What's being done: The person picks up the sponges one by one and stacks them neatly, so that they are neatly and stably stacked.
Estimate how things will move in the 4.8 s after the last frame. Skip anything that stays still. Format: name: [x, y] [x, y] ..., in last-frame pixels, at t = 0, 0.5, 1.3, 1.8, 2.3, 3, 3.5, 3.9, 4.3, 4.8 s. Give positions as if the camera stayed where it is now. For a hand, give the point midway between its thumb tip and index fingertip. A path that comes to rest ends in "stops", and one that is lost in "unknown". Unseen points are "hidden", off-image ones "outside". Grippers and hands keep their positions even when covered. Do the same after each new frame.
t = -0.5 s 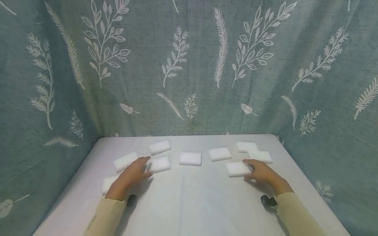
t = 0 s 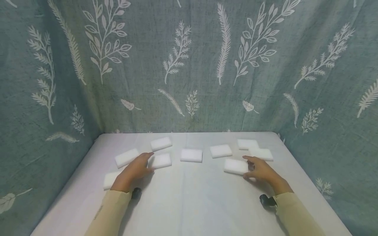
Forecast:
white rectangular sponge: [236, 167] [228, 168] [221, 173] [214, 174] [207, 175] [205, 178] [205, 182] stops
white rectangular sponge: [160, 161] [160, 161] [162, 159] [170, 158] [181, 158] [193, 166] [199, 170] [202, 171] stops
left hand: [149, 160] [151, 160] [152, 160] [159, 160] [170, 159] [182, 165] [187, 168] [190, 170] stops
right hand: [238, 165] [230, 169] [223, 173] [216, 174] [210, 175] [206, 177] stops

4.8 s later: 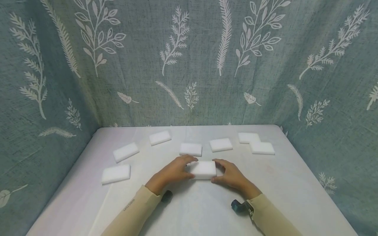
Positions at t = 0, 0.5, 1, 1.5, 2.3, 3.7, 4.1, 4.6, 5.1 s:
left hand: [191, 168] [192, 168] [191, 168] [190, 168] [191, 168] [149, 160] [127, 165] [107, 172] [105, 174]

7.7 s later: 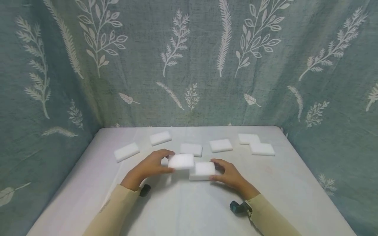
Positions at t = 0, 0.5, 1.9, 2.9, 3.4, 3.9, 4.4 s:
white rectangular sponge: [181, 162] [191, 164] [202, 166] stops
left hand: [170, 163] [180, 164] [191, 166] [190, 167] [190, 167] [181, 165] [155, 158]

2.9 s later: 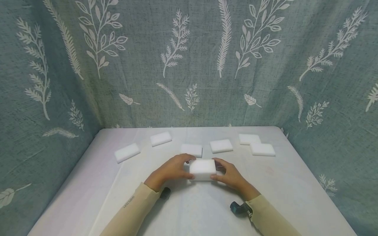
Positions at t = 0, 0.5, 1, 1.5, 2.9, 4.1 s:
left hand: [190, 167] [190, 167] [181, 166] [155, 158] [120, 150] [122, 153]

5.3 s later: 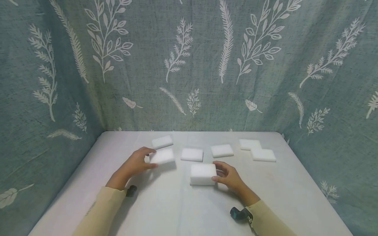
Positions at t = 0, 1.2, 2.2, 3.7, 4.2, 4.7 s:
white rectangular sponge: [162, 157] [182, 157] [194, 161] [204, 166] stops
left hand: [152, 158] [172, 158] [184, 162] [194, 168] stops

